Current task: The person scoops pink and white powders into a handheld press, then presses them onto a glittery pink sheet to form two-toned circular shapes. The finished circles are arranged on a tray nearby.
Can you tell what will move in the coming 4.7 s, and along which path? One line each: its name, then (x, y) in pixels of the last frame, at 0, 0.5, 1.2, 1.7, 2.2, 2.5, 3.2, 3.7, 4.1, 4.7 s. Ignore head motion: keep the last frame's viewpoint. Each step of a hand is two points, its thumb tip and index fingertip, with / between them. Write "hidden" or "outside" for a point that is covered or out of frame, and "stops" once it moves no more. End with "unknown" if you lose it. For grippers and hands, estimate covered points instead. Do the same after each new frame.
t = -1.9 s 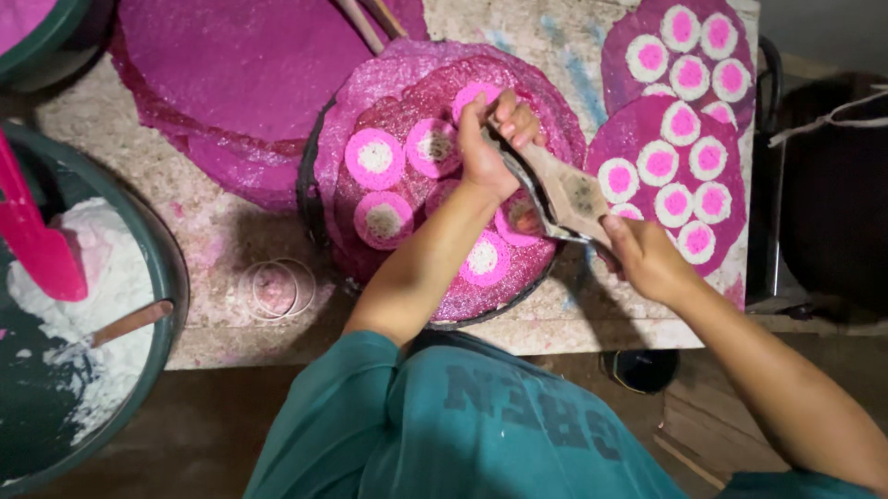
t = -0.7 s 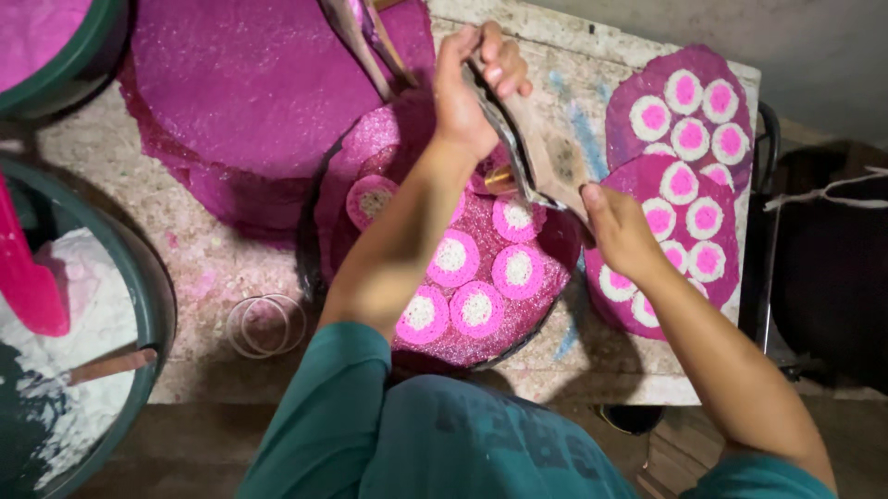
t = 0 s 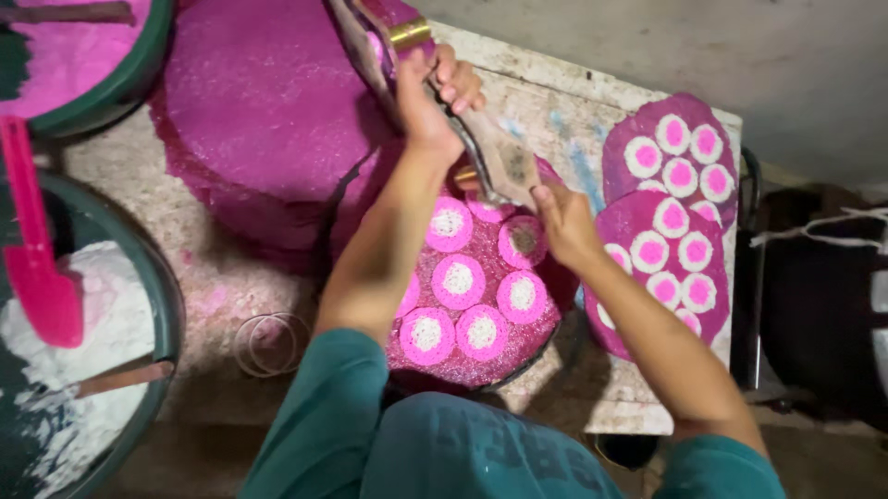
wooden press with brass nozzle for white dough: (499, 165) (462, 189) (491, 177) (519, 170) (362, 103) (271, 99) (266, 107) stops
dark pink sheet with white-centered pink circles: (461, 277) (461, 277) (461, 277) (461, 277) (461, 277) (461, 277) (439, 276) (492, 303) (693, 377) (704, 369)
left hand: (418, 42)/(441, 76) (356, 91)/(371, 121) (442, 86)/(446, 105) (453, 218)/(432, 169) (327, 326)/(327, 297) (315, 347)/(315, 321) (342, 267)/(328, 253) (416, 252)/(411, 248) (641, 297)/(630, 288) (597, 309)/(599, 294)
right hand: (540, 183)/(530, 184) (510, 194)/(516, 230) (533, 197)/(539, 223) (550, 200)/(544, 225) (365, 168)/(384, 178) (282, 155)/(295, 125) (550, 265)/(561, 257) (597, 276)/(608, 272) (791, 396)/(795, 396) (754, 379)/(755, 373)

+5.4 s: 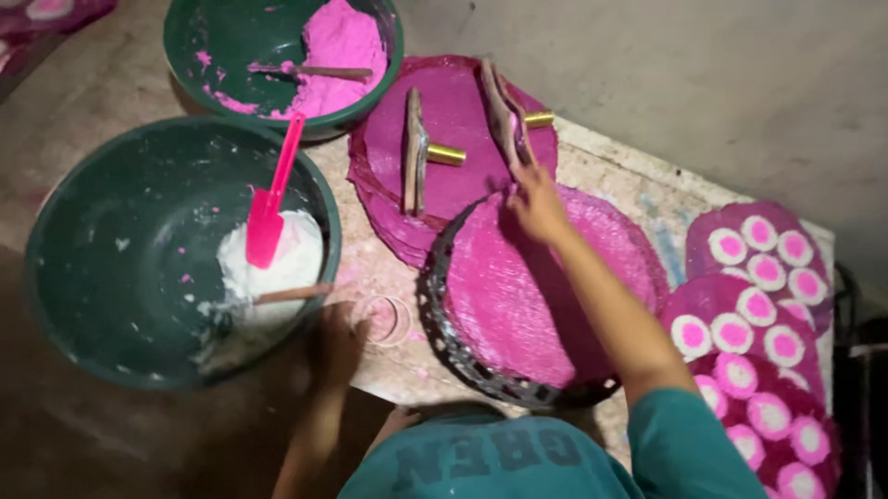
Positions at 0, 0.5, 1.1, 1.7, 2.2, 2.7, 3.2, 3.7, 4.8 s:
wooden press with brass nozzle for pink dough: (509, 126) (504, 125) (638, 251) (661, 277) (514, 449) (365, 384) (180, 138) (171, 65) (192, 67)
thin white ring: (376, 320) (376, 320) (352, 347) (488, 294) (471, 308) stops
wooden-handled knife for pink dough: (312, 71) (312, 71) (312, 71) (312, 71) (312, 71) (312, 71) (312, 71) (280, 70) (298, 83)
left hand: (368, 322)/(351, 307) (352, 313)/(342, 312) (352, 315)/(356, 311) (489, 288)/(482, 253) (501, 488)/(528, 457) (309, 418)/(323, 363) (128, 155)/(151, 159) (144, 66)/(153, 68) (172, 71)/(178, 71)
right hand: (511, 201)/(514, 164) (499, 157)/(527, 129) (608, 294)/(618, 278) (625, 336)/(617, 348) (588, 495)/(569, 417) (461, 412)/(465, 389) outside (306, 84)/(303, 78) (310, 104)/(294, 80)

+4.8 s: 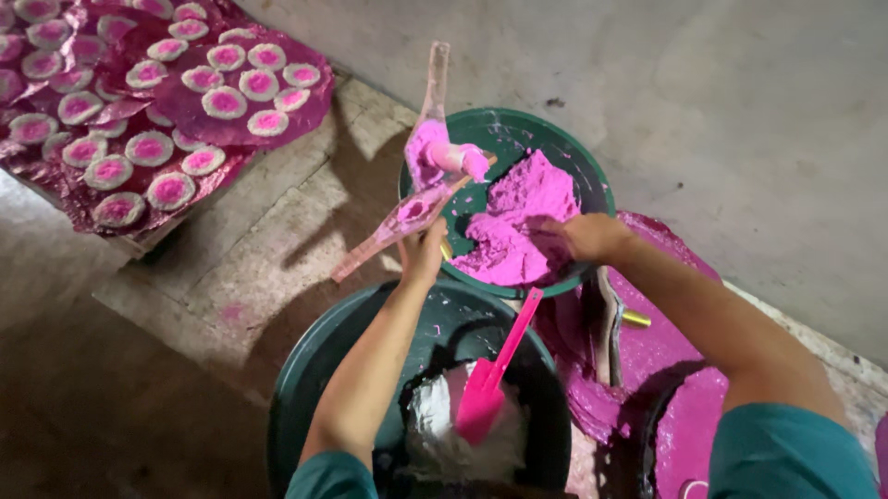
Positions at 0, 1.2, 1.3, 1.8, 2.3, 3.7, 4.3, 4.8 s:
wooden press with brass nozzle for pink dough: (423, 191) (389, 219) (387, 226) (374, 222) (370, 239) (410, 375) (398, 366) (454, 402)
wooden-handled knife for pink dough: (548, 233) (524, 247) (521, 266) (583, 254) (541, 242) (565, 394) (486, 380) (562, 382)
left hand: (442, 222)/(443, 220) (406, 249)/(397, 231) (401, 254)/(393, 233) (396, 247)/(377, 228) (389, 268)/(376, 249) (431, 406)/(421, 382) (407, 381)/(386, 341) (451, 416)/(429, 362)
right hand: (557, 255)/(538, 226) (540, 276)/(516, 253) (534, 275)/(516, 260) (629, 286)/(602, 257) (559, 262)/(541, 244) (595, 481)/(552, 448) (513, 443)/(494, 402) (557, 458)/(537, 431)

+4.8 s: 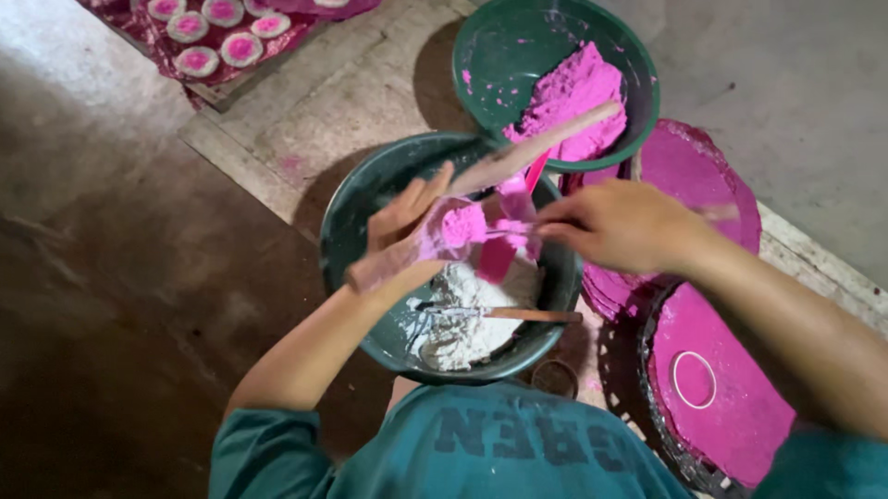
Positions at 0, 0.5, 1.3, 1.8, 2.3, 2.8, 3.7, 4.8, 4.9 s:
wooden press with brass nozzle for pink dough: (462, 218) (445, 243) (400, 158) (365, 111) (567, 240) (676, 444) outside (833, 386) (831, 383)
wooden-handled knife for pink dough: (562, 225) (582, 249) (473, 262) (523, 177) (608, 122) (608, 122) hidden hidden hidden
left hand: (458, 231)/(444, 177) (452, 254)/(450, 229) (419, 181)/(402, 134) (385, 142)/(382, 133) (525, 293)/(553, 272) (615, 415)/(631, 404) (876, 382)/outside (755, 282)/(772, 294) (758, 276)/(775, 291)
right hand: (544, 239)/(531, 230) (574, 282)/(557, 245) (491, 270)/(471, 230) (543, 207)/(535, 180) (681, 194)/(665, 112) (727, 494)/(792, 488) outside (872, 425)/(838, 448) (866, 422)/(830, 444)

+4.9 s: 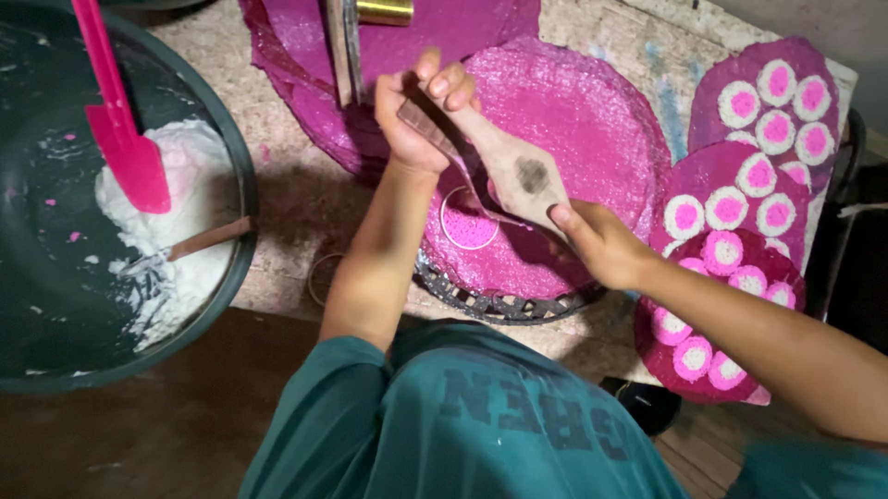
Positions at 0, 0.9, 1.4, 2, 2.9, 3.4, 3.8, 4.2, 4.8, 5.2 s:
wooden press with brass nozzle for pink dough: (519, 177) (548, 181) (621, 225) (668, 265) (647, 248) (537, 201) (508, 181) (512, 160) (530, 160) (545, 150)
thin white ring: (469, 218) (469, 218) (473, 225) (481, 142) (474, 194) stops
left hand: (405, 71)/(421, 85) (459, 123)/(489, 159) (481, 263)/(484, 182) (477, 165)/(457, 85) (461, 232)/(463, 224) (406, 77)/(456, 105) (386, 85)/(413, 110) (402, 56)/(424, 86) (421, 57)/(449, 84) (458, 116)/(477, 136)
right hand: (560, 207)/(553, 237) (588, 214)/(568, 226) (636, 281)/(590, 252) (674, 325)/(629, 285) (656, 312)/(614, 272) (584, 214)/(563, 263) (545, 200)/(550, 245) (545, 186)/(546, 198) (567, 180)/(566, 194) (577, 179)/(569, 193)

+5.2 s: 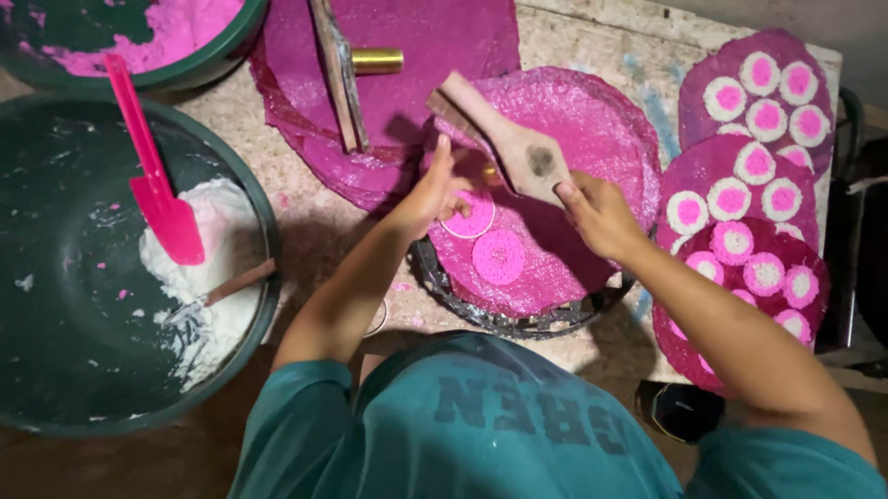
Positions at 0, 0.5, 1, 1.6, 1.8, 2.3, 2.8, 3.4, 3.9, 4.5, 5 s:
wooden press with brass nozzle for pink dough: (527, 161) (614, 189) (543, 326) outside (284, 388) outside outside outside outside (54, 269) (51, 293)
thin white ring: (466, 209) (471, 215) (475, 159) stops
wooden-handled knife for pink dough: hidden outside outside outside outside outside outside (156, 54) outside (41, 248) (40, 293)
left hand: (442, 141)/(464, 157) (477, 254)/(467, 158) (551, 333)/(579, 277) (409, 481)/(404, 466) (241, 391)/(267, 367) (15, 183)/(51, 175) outside (2, 20)/(21, 19) outside (82, 281)/(75, 250) (75, 289)/(55, 249)
right hand: (561, 183)/(557, 197) (640, 237)/(599, 242) (579, 380)/(605, 336) outside outside/(514, 439) outside outside (183, 67)/(164, 62) outside (61, 287)/(33, 267) (62, 320)/(37, 300)

